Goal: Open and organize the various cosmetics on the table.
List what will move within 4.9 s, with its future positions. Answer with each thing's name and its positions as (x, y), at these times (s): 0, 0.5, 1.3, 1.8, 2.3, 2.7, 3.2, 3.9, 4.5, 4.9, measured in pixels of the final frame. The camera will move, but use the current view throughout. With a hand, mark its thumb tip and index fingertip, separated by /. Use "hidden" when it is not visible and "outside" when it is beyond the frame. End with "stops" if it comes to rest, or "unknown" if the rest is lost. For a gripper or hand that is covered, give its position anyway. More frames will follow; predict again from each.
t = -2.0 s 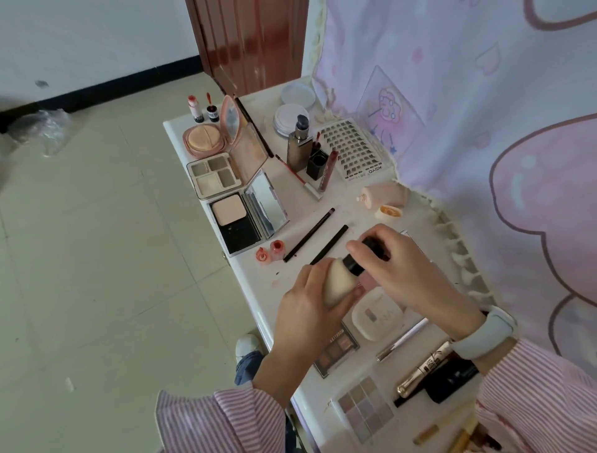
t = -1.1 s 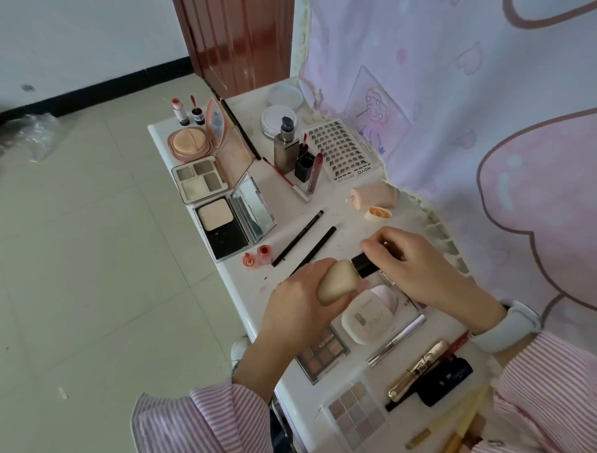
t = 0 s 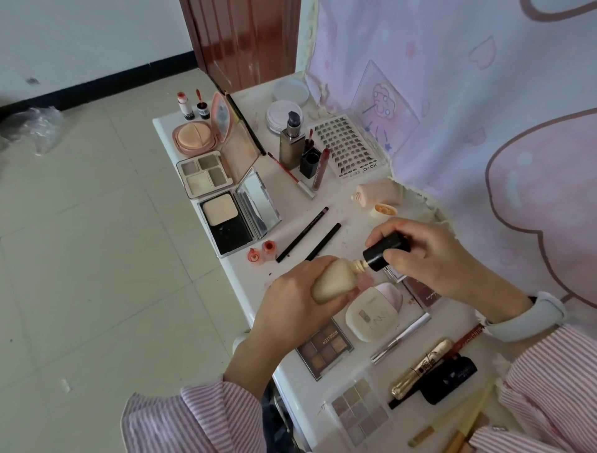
beige foundation bottle: (335, 280) (334, 277) (334, 280) (327, 279) (337, 275) (334, 248) (360, 218) (378, 215) (391, 219) (392, 219)
black foundation cap with wand: (386, 250) (392, 247) (391, 249) (426, 228) (431, 226) (455, 208) (410, 208) (398, 220) (415, 216) (414, 216)
left hand: (358, 293)/(344, 260) (353, 290)/(341, 254) (350, 291)/(339, 256) (343, 291)/(332, 255) (360, 288)/(343, 250) (353, 256)/(346, 240) (375, 221)/(363, 200) (389, 223)/(382, 201) (396, 230)/(391, 206) (373, 233)/(369, 211)
right hand: (377, 255)/(368, 250) (387, 249)/(373, 247) (383, 260)/(368, 250) (432, 237)/(407, 228) (427, 237)/(410, 227) (454, 197)/(442, 205) (406, 212)/(403, 203) (393, 226)/(396, 211) (406, 221)/(410, 214) (421, 236)/(421, 219)

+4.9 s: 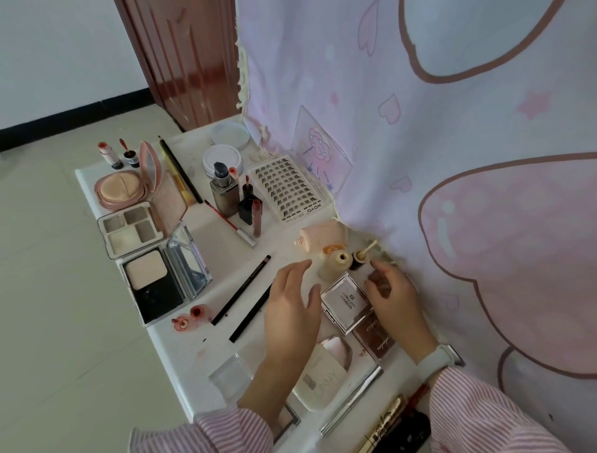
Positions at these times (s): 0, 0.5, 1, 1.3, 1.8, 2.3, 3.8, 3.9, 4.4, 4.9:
black eyeliner pen: (251, 314) (250, 314) (231, 343) (236, 373) (245, 365) (256, 306) (286, 250) (299, 244) (239, 258) (239, 258)
black pencil with pink end: (242, 290) (242, 290) (242, 290) (242, 290) (242, 290) (242, 290) (248, 293) (243, 286) (294, 362) (283, 357)
left hand: (314, 284)/(309, 260) (241, 339)/(243, 317) (221, 364)/(211, 333) (210, 378)/(218, 367) (247, 373)/(250, 343) (197, 376)/(213, 330) (263, 318)/(273, 301) (268, 316)/(274, 291) (290, 355)/(287, 346) (274, 355)/(280, 338)
right hand: (366, 280)/(366, 262) (268, 309)/(262, 300) (251, 335)/(251, 328) (264, 352)/(259, 356) (263, 342)/(260, 349) (289, 292)/(278, 288) (297, 269)/(300, 265) (309, 266)/(311, 259) (300, 343)/(286, 344) (300, 334)/(289, 339)

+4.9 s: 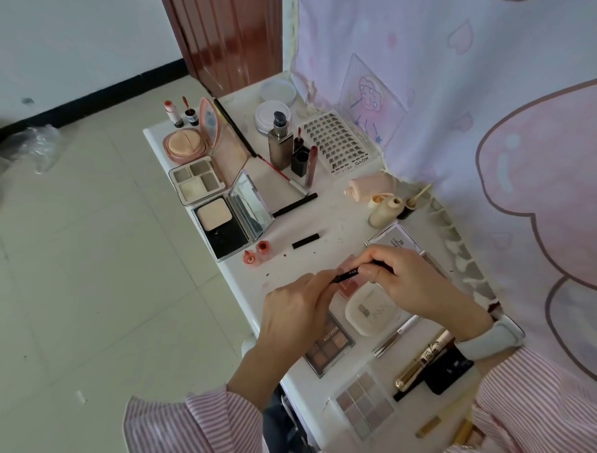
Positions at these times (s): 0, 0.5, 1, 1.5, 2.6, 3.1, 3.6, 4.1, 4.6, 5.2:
black pencil with pink end: (353, 273) (308, 245) (312, 224) stops
black pencil cap: hidden (286, 277) (323, 250) (305, 234) stops
small clear case of white eyeshadow: (297, 302) (297, 302) hidden hidden (267, 297) (281, 296) (279, 290) stops
pink blush palette: (349, 283) (349, 283) (349, 283) (349, 283) (349, 283) (349, 283) (338, 279) (307, 313) (302, 313) (341, 266)
left hand: (338, 279)/(340, 269) (282, 286)/(286, 268) (309, 268)/(318, 253) (312, 280)/(317, 263) (248, 306)/(258, 298) (280, 318)/(264, 289) (285, 310)/(264, 283) (291, 298)/(320, 302) (294, 295)/(309, 297) (328, 266)/(324, 253)
right hand: (360, 264)/(348, 270) (331, 234)/(325, 230) (362, 236)/(353, 230) (339, 273)/(339, 268) (275, 302)/(273, 284) (305, 263)/(302, 260) (332, 279)/(343, 249) (301, 338)/(301, 289) (312, 328)/(297, 300) (375, 238)/(372, 231)

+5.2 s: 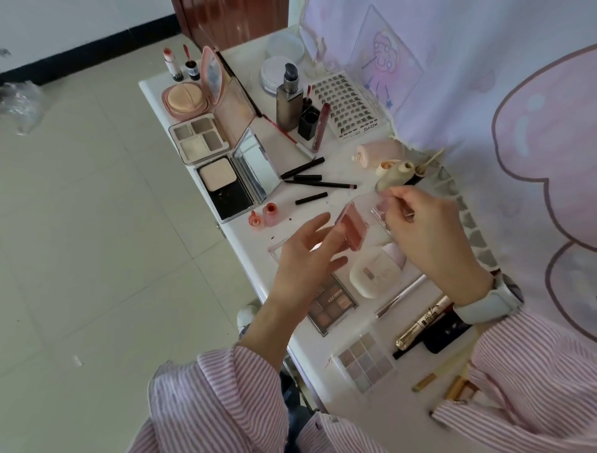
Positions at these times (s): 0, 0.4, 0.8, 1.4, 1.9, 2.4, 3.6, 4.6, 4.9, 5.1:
pink blush palette: (352, 227) (349, 214) (330, 221) stops
silver mirrored compact: (384, 215) (384, 215) (384, 215) (394, 209) (417, 252) (214, 422) (397, 395) (403, 251) (416, 247) (421, 226)
left hand: (340, 226)/(333, 215) (307, 229)/(311, 217) (277, 271)/(252, 247) (278, 278)/(245, 252) (271, 283)/(250, 258) (256, 350)/(271, 357) (382, 332)/(389, 345) (389, 219)/(402, 229) (397, 220)/(423, 223) (372, 217)/(393, 220)
right hand: (387, 200)/(383, 194) (396, 178)/(396, 200) (361, 182)/(363, 175) (382, 221)/(412, 187) (391, 247)/(411, 217) (230, 403)/(230, 363) (403, 385)/(387, 348) (403, 252)/(387, 230) (450, 202)/(441, 210) (463, 189)/(453, 200)

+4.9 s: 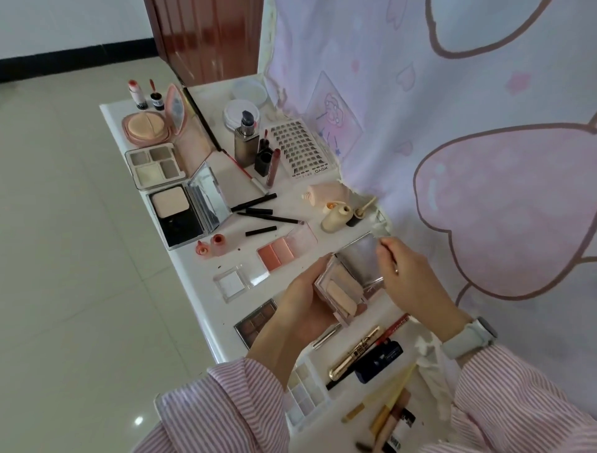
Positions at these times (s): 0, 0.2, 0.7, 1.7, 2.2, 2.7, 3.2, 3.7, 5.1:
silver mirrored compact: (346, 283) (354, 264) (346, 248) (347, 248) (342, 255) stops
white rounded cosmetic bottle: (314, 307) (314, 307) (314, 307) (314, 307) (314, 307) (322, 305) (340, 310) (338, 317) (321, 308)
rose-silver bottle cap: (334, 298) (334, 298) (334, 298) (334, 298) (334, 298) (341, 309) (365, 304) (358, 306) (346, 300)
left hand: (332, 257)/(353, 262) (312, 253)/(330, 257) (334, 288)/(329, 274) (360, 288)/(348, 261) (313, 314)/(313, 294) (306, 332)/(312, 284) (338, 329)/(319, 277) (340, 333)/(337, 273) (321, 335)/(319, 286)
right hand: (376, 244)/(370, 251) (390, 233)/(382, 242) (379, 224)/(373, 233) (371, 228)/(366, 228) (361, 283)/(363, 265) (319, 317)/(329, 288) (344, 292)/(353, 306) (350, 304)/(349, 305) (335, 302)/(338, 283)

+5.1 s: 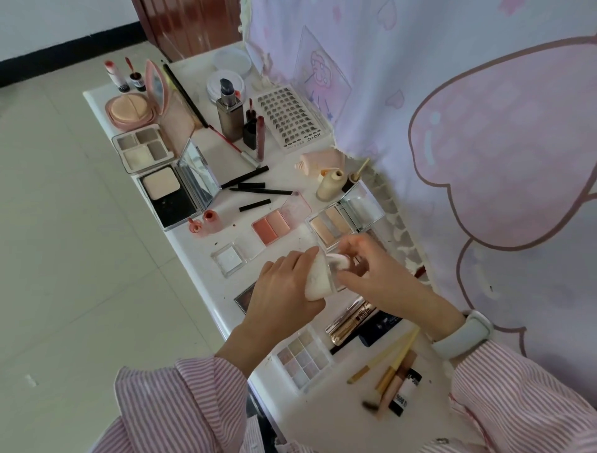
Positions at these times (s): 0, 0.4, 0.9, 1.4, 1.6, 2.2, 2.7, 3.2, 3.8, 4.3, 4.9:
white rounded cosmetic bottle: (319, 276) (309, 266) (311, 243) stops
rose-silver bottle cap: (340, 265) (385, 236) (338, 264) (330, 266) stops
four-color eyeshadow palette: (366, 245) (366, 245) (366, 245) (366, 245) (366, 245) (372, 260) (306, 334) (271, 381) (293, 368) (313, 342) (368, 264)
left hand: (320, 302)/(316, 255) (319, 273)/(312, 249) (314, 254)/(304, 233) (312, 260)/(291, 230) (298, 276)/(290, 246) (280, 288)/(281, 273) (296, 307)/(321, 306) (263, 366)/(259, 367) (289, 357)/(281, 348) (294, 328)/(299, 309) (265, 311)/(263, 297)
right hand: (330, 268)/(332, 249) (367, 243)/(370, 230) (330, 263)/(340, 256) (331, 267)/(337, 255) (361, 254)/(364, 241) (356, 265)/(371, 246) (308, 352)/(308, 317) (281, 391)/(271, 375) (288, 371)/(286, 365) (342, 308)/(330, 311) (420, 239)/(407, 256)

